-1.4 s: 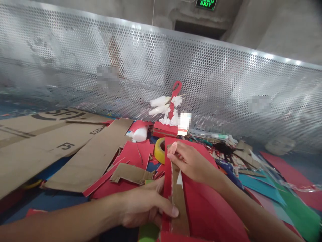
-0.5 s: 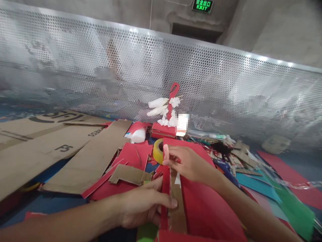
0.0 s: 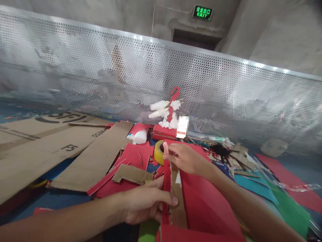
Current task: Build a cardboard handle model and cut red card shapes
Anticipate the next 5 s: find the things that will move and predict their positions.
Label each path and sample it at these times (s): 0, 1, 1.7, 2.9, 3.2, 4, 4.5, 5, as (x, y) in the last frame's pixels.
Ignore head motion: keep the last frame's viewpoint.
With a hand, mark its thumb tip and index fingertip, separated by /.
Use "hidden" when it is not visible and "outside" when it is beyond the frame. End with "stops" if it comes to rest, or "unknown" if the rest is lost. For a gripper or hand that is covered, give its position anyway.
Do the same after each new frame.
brown cardboard handle model with red box base: (179, 210) (178, 206) (177, 205) (177, 204) stops
red card sheet for tracing: (202, 193) (201, 189) (201, 190) (200, 190) (200, 190) (200, 186) stops
pink marker pen: (166, 151) (167, 148) (165, 148) (166, 145) (161, 144) (160, 141) (161, 138) (165, 134)
left hand: (181, 205)/(181, 188) (180, 179)/(178, 169) (181, 180)/(176, 169) (177, 170)/(174, 165) (179, 172)/(174, 165) unknown
right hand: (163, 156)/(173, 160) (165, 156)/(170, 160) (163, 152)/(169, 158) (164, 148)/(169, 154) (162, 148)/(166, 154) (159, 148)/(164, 152) (160, 144)/(165, 147) (162, 140)/(166, 144)

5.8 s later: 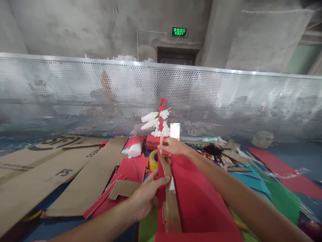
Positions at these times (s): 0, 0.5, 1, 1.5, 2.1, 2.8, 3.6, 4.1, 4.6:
pink marker pen: (162, 143) (164, 143) (169, 143) (172, 145) (175, 150) (179, 158) (177, 158) (177, 161) (178, 166)
right hand: (158, 147)/(162, 152) (161, 147)/(163, 153) (165, 147)/(167, 153) (168, 151)/(170, 156) (172, 155)/(174, 159) (177, 162)/(174, 169) (174, 163)/(173, 169) (175, 166)/(175, 172) (178, 172)/(176, 178)

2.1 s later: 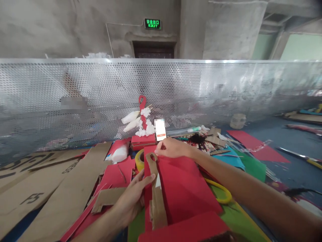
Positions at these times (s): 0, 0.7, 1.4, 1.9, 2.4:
pink marker pen: (158, 147) (162, 154) (161, 155) (161, 158) (161, 163)
right hand: (156, 153)/(159, 157) (160, 159)/(159, 166) (158, 161)/(158, 167) (159, 163)/(160, 170) (161, 169)/(160, 175)

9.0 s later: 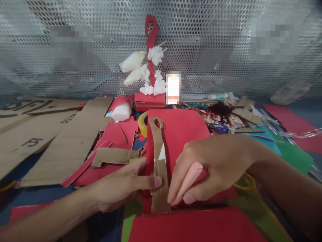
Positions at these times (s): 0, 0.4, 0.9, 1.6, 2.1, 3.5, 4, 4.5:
red card sheet for tracing: (176, 147) (178, 143) (177, 144) (177, 138) (180, 157) (184, 173) (184, 161) (185, 158)
pink marker pen: (188, 182) (188, 185) (187, 173) (191, 153) (173, 131) (188, 155) (182, 141) (178, 125)
right hand: (191, 210)/(166, 214) (193, 218)/(168, 211) (187, 201)/(171, 205) (185, 167)/(164, 166) (172, 136)/(163, 132) (186, 170)/(176, 178) (178, 153)/(171, 160) (177, 130)/(168, 131)

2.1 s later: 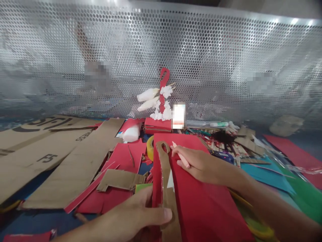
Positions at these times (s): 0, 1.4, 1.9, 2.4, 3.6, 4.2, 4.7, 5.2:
red card sheet for tracing: (190, 185) (195, 206) (194, 191) (195, 187) (193, 206) (189, 182) stops
pink marker pen: (182, 157) (200, 184) (192, 168) (187, 151) hidden outside (215, 229) (217, 235)
left hand: (175, 216)/(175, 202) (176, 212)/(180, 194) (176, 213)/(180, 193) (178, 215)/(180, 192) (175, 211)/(175, 184) (177, 215)/(178, 190) stops
right hand: (181, 162)/(172, 157) (199, 200)/(189, 209) (189, 180)/(183, 188) (186, 157)/(177, 156) unknown

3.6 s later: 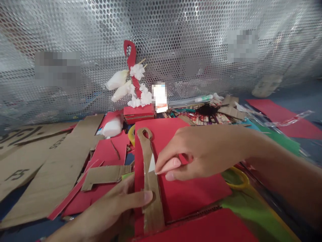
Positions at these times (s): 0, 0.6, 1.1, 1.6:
red card sheet for tracing: (175, 183) (169, 162) stops
pink marker pen: hidden (188, 215) (185, 202) (187, 207)

